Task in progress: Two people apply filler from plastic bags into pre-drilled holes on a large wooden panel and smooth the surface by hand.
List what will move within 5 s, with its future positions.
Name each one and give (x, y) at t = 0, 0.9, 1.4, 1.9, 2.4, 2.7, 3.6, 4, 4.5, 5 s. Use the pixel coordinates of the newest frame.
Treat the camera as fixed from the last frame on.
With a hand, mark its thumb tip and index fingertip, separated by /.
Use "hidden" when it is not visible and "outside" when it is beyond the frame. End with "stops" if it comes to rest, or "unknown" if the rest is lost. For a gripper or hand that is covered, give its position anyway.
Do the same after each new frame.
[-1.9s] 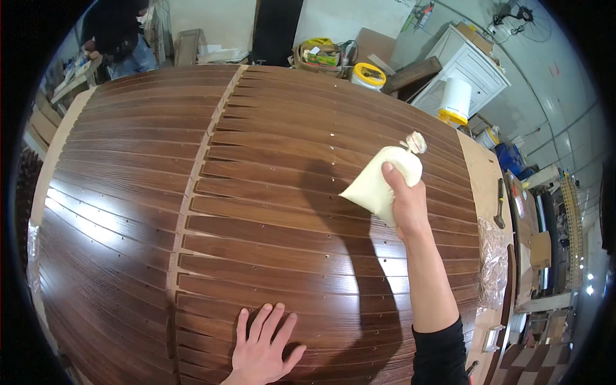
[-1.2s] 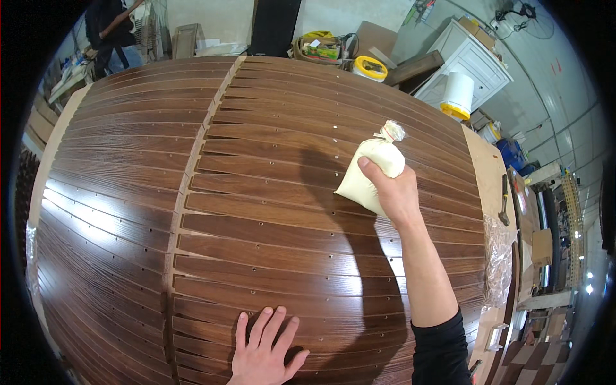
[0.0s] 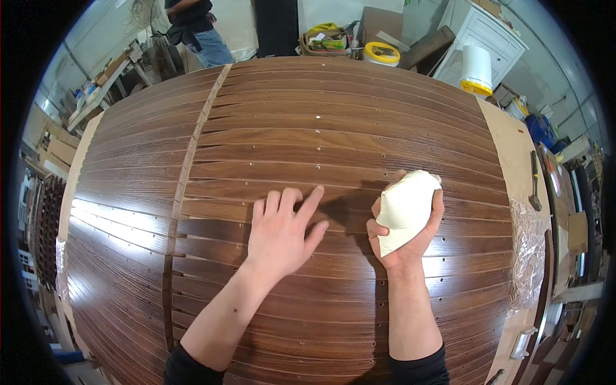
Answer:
plastic bag of cream-colored filler: (406, 207) (412, 234) outside outside outside outside outside outside outside outside
left hand: (318, 227)/(318, 192) (272, 325)/(264, 323) outside outside stops
right hand: (440, 188)/(405, 170) (441, 220)/(417, 207) outside outside outside outside outside outside outside outside

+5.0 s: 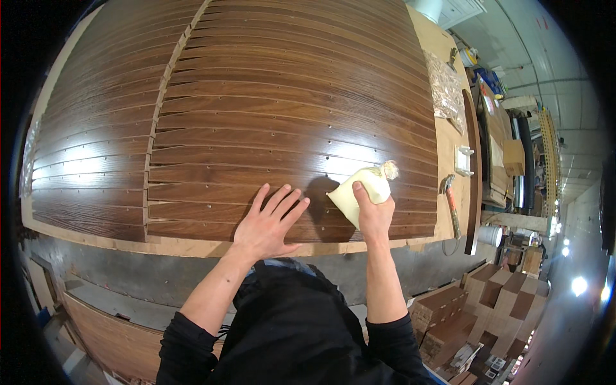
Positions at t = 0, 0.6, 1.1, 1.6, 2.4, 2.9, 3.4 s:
plastic bag of cream-colored filler: (360, 193) (368, 183) (360, 175) (405, 235) (401, 277) (425, 244) (424, 230)
right hand: (356, 184)/(361, 179) (367, 171)/(370, 168) (354, 165)/(359, 162) (428, 232)/(410, 207) (424, 285)/(414, 253) (447, 249)/(441, 219) (452, 232)/(443, 206)

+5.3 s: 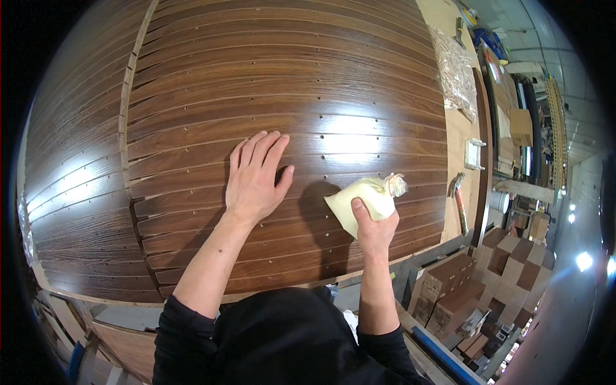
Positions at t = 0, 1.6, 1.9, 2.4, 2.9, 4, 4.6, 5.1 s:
plastic bag of cream-colored filler: (362, 202) (368, 162) (363, 159) (373, 146) (363, 140) (363, 120) (363, 96) (365, 98)
right hand: (351, 200)/(363, 187) (362, 154)/(371, 144) (355, 152)/(365, 144) (370, 137)/(377, 129) (355, 131)/(363, 124) (355, 110)/(363, 105) (357, 85)/(363, 82) (357, 86)/(365, 84)

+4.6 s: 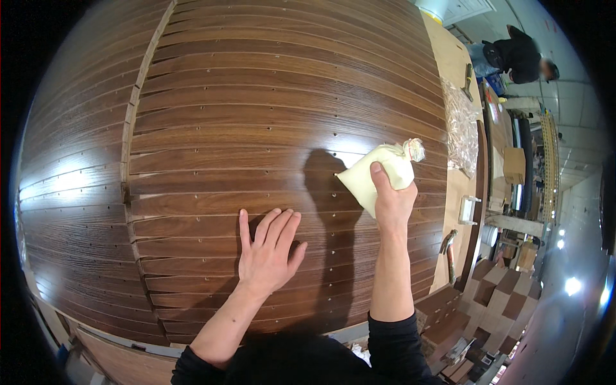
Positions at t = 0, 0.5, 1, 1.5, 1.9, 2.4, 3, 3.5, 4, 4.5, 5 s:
plastic bag of cream-colored filler: (377, 175) (379, 176) (376, 157) (384, 153) (379, 135) (382, 135) (377, 116) (418, 141) (398, 146) (402, 143) (382, 99)
right hand: (373, 164)/(378, 158) (374, 165)/(380, 159) (373, 143)/(377, 138) (383, 140)/(387, 136) (377, 121)/(381, 117) (377, 120)/(383, 116) (374, 100)/(379, 100) (454, 134)/(423, 117) (423, 148)/(403, 118) (434, 150)/(408, 112) (384, 85)/(383, 85)

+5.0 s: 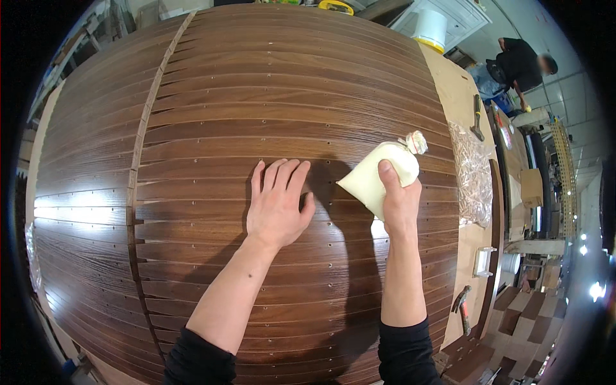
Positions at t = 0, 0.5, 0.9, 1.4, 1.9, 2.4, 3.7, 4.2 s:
plastic bag of cream-colored filler: (380, 175) (371, 171) (370, 171) (368, 152) (366, 152) (368, 134) (364, 115) (380, 129)
right hand: (380, 162)/(382, 156) (366, 158)/(369, 154) (363, 160)/(368, 154) (363, 135)/(368, 132) (358, 137)/(363, 134) (362, 116)/(368, 114) (359, 95)/(364, 98) (399, 109)/(379, 113)

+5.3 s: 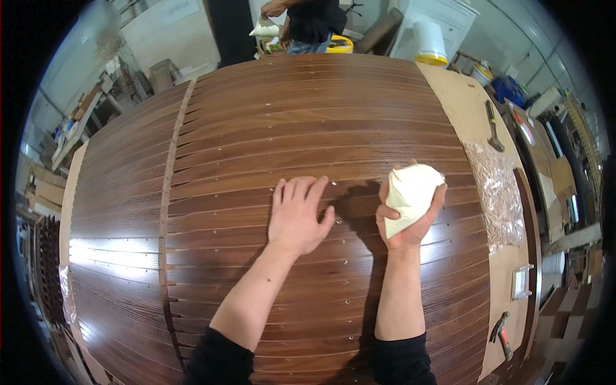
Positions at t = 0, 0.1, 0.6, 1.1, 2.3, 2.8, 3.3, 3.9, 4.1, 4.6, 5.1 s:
plastic bag of cream-colored filler: (412, 195) (415, 192) (378, 150) (366, 147) (422, 216) (425, 224) (428, 225) (422, 222) (422, 223) (423, 224) (432, 222)
left hand: (329, 209)/(323, 179) (331, 209)/(325, 179) (337, 208)/(329, 181) (335, 208)/(328, 180) (333, 208)/(326, 180) (325, 196)/(320, 170) (287, 169)/(273, 144) (201, 178)/(170, 161) (190, 179)/(168, 162) (197, 178)/(182, 163) (325, 196)/(324, 170)
right hand: (448, 186)/(415, 159) (448, 182)/(416, 160) (372, 130)/(376, 133) (354, 130)/(362, 132) (451, 206)/(423, 180) (453, 217)/(431, 190) (455, 217)/(435, 189) (452, 214)/(427, 187) (451, 213)/(429, 187) (453, 216)/(429, 191) (458, 218)/(441, 189)

